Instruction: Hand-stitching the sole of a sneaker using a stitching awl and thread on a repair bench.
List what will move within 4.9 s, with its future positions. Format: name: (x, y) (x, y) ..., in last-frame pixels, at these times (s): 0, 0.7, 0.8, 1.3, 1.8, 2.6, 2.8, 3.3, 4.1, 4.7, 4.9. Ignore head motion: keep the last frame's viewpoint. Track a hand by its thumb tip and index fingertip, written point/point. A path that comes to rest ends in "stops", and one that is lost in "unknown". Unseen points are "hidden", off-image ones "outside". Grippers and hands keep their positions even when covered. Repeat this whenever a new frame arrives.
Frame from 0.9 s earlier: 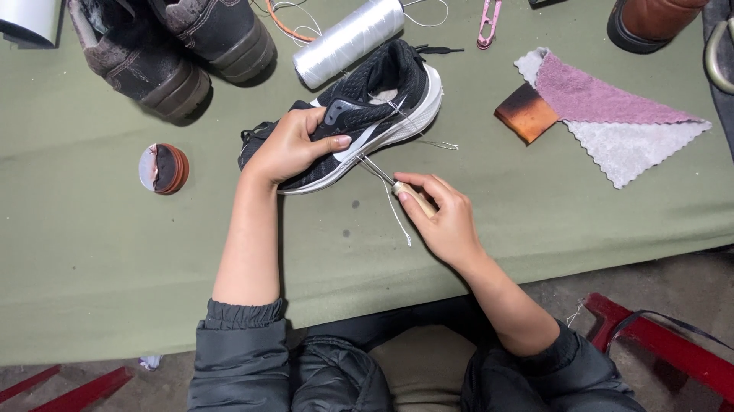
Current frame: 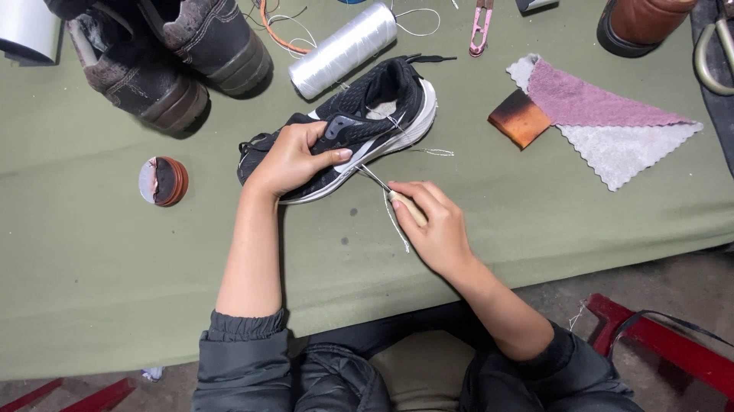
stitching awl with wooden handle: (397, 198) (389, 198) (389, 197) (389, 199) (381, 185) (389, 184) (385, 188) (392, 184) (384, 180) stops
left hand: (349, 157)/(347, 144) (355, 163)/(353, 140) (354, 164)/(353, 140) (356, 165)/(355, 141) (354, 166)/(353, 141) (354, 159)/(354, 137) (355, 159)/(354, 136) (355, 159)/(355, 129) stops
right hand: (398, 202)/(390, 189) (390, 206)/(388, 191) (389, 206)/(388, 192) (385, 205)/(386, 194) (388, 199)/(377, 181) (390, 197)/(371, 179) (386, 193)/(377, 167) (389, 189)/(380, 168) (390, 191)/(374, 168) stops

